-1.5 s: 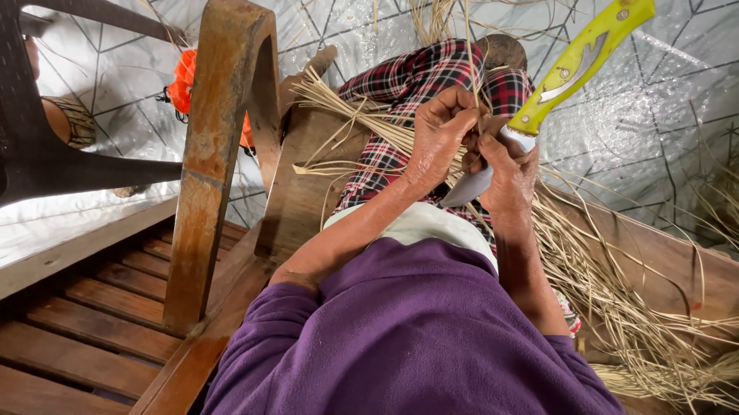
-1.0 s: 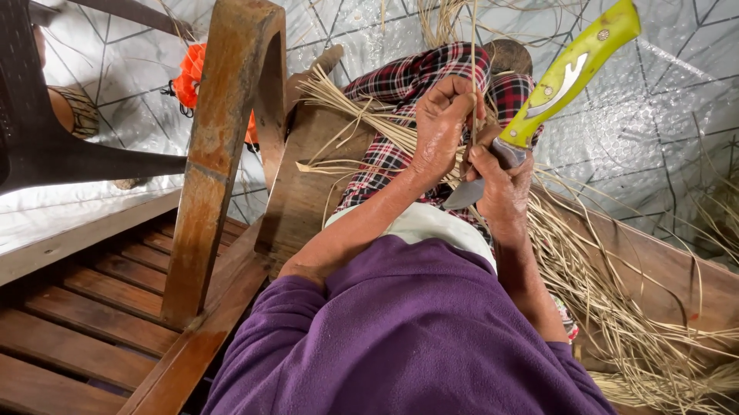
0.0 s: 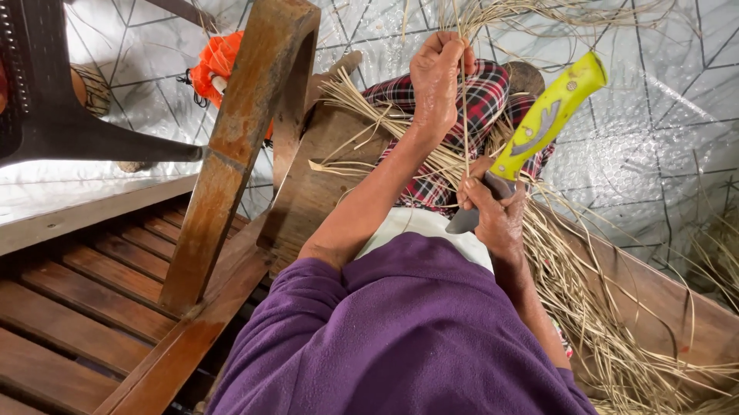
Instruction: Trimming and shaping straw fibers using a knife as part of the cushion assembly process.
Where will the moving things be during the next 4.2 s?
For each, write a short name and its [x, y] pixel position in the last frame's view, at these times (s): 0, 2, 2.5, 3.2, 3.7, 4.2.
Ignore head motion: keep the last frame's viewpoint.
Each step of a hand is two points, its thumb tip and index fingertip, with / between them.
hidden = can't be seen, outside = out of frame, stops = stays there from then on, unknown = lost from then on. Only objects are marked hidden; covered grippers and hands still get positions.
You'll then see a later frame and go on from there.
knife with yellow-green handle: [517, 152] hidden hidden [692, 221] [612, 166] [688, 211]
long straw strip: hidden hidden [377, 162] [497, 120] [534, 142] [543, 143]
left hand: [464, 44]/[467, 50] [315, 167]/[325, 146] [327, 179]/[327, 179] [458, 141]/[442, 145] [502, 161]/[484, 159] [500, 165]/[484, 164]

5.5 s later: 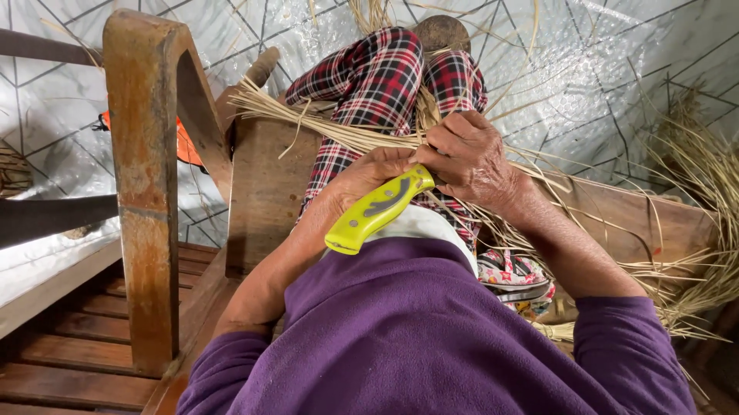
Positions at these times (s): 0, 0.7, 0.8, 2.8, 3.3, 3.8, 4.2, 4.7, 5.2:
knife with yellow-green handle: [406, 188] [406, 164] [408, 154] [543, 80] [400, 110] [454, 75] [573, 34] [600, 44] [470, 63]
long straw strip: [445, 190] [432, 185] [429, 183] [416, 114] [420, 129] [432, 121] [460, 127] [457, 131] [437, 156]
left hand: [416, 165]/[415, 171] [401, 163]/[403, 180] [406, 160]/[406, 180] [391, 134]/[363, 151] [399, 141]/[386, 154] [426, 135]/[405, 153] [379, 189]/[360, 207] [287, 176]/[272, 164] [453, 124]/[451, 123]
right hand: [405, 176]/[424, 157] [414, 161]/[441, 162] [414, 156]/[440, 158] [556, 102]/[512, 91] [386, 120]/[399, 114] [433, 87]/[449, 85] [552, 35]/[580, 38] [588, 39]/[605, 70] [464, 71]/[478, 88]

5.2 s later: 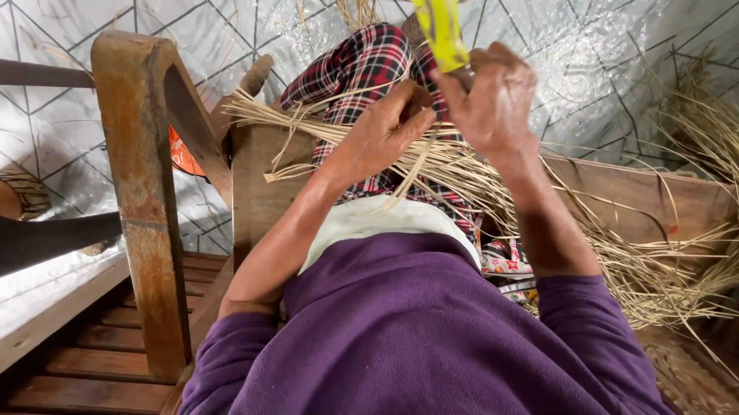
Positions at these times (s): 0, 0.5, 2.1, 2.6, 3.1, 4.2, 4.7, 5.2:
knife with yellow-green handle: [449, 53] [426, 37] [512, 27] [487, 86] [450, 177] [471, 56] [590, 16] [534, 44]
long straw strip: [421, 150] [386, 131] [425, 129] [457, 105] [378, 119] [398, 116] [368, 239] [306, 227]
left hand: [429, 116]/[430, 115] [321, 215]/[337, 191] [365, 189]/[346, 217] [288, 186]/[281, 213] [366, 122]/[367, 147] [374, 149]/[369, 179] [327, 211]/[314, 240] [299, 184]/[296, 214]
right hand: [443, 62]/[461, 78] [412, 50]/[428, 74] [496, 27]/[512, 46] unknown

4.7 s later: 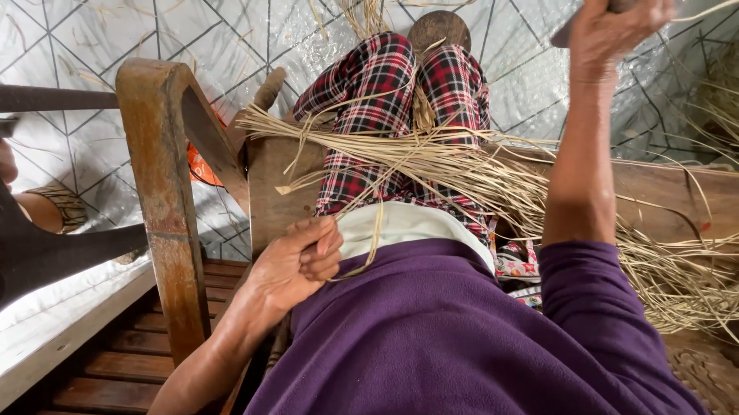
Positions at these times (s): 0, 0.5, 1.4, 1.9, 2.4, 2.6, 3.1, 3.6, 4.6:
knife with yellow-green handle: [600, 12] [539, 45] [374, 133] [431, 58] [544, 9] [520, 13] [437, 47] [433, 60] hidden
long straw strip: [372, 248] [313, 237] [382, 166] [390, 140] [395, 116] [398, 84] [420, 96] [423, 106] [442, 189]
left hand: [331, 221]/[319, 250] [305, 196]/[302, 224] [385, 169]/[365, 188] [371, 183]/[347, 213] [256, 208]/[260, 234] [252, 146]/[237, 117] [418, 89]/[413, 80] [426, 115]/[410, 140] [334, 269]/[327, 297]
right hand: outside [675, 27]/[672, 4] [364, 143]/[391, 149] [413, 60]/[424, 67] [529, 6]/[551, 38] [506, 16]/[527, 43] [422, 56]/[437, 77] [417, 77]/[435, 72] unknown

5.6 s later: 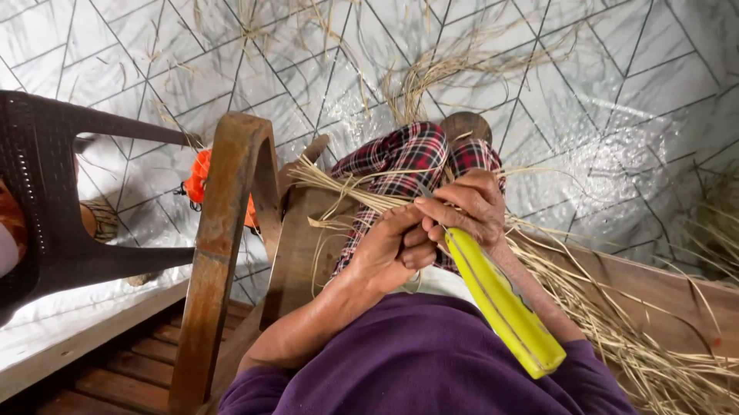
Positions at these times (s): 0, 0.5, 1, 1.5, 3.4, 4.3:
knife with yellow-green handle: [473, 263] [477, 258] [509, 202] [613, 110] [511, 206] [662, 158]
long straw strip: [416, 207] [432, 209] [454, 195] [472, 190] [460, 203] [413, 198]
left hand: [425, 204]/[429, 224] [432, 209]/[434, 228] [445, 203]/[444, 228] [436, 224]/[434, 245] [446, 215]/[442, 243] [376, 234]/[375, 255]
right hand: [427, 214]/[422, 192] [430, 229]/[432, 202] [539, 143]/[534, 184] [572, 99]/[601, 115] [538, 157]/[528, 189] [687, 131]/[687, 134]

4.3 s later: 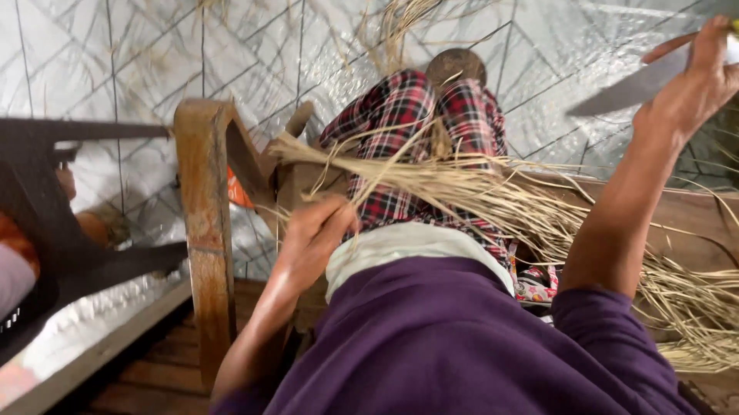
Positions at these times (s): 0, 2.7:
knife with yellow-green handle: [681, 63] [618, 187]
long straw strip: [387, 164] [387, 115]
left hand: [351, 210]/[355, 232] [346, 143]/[354, 120]
right hand: [712, 23]/[713, 27] [633, 171]/[575, 129]

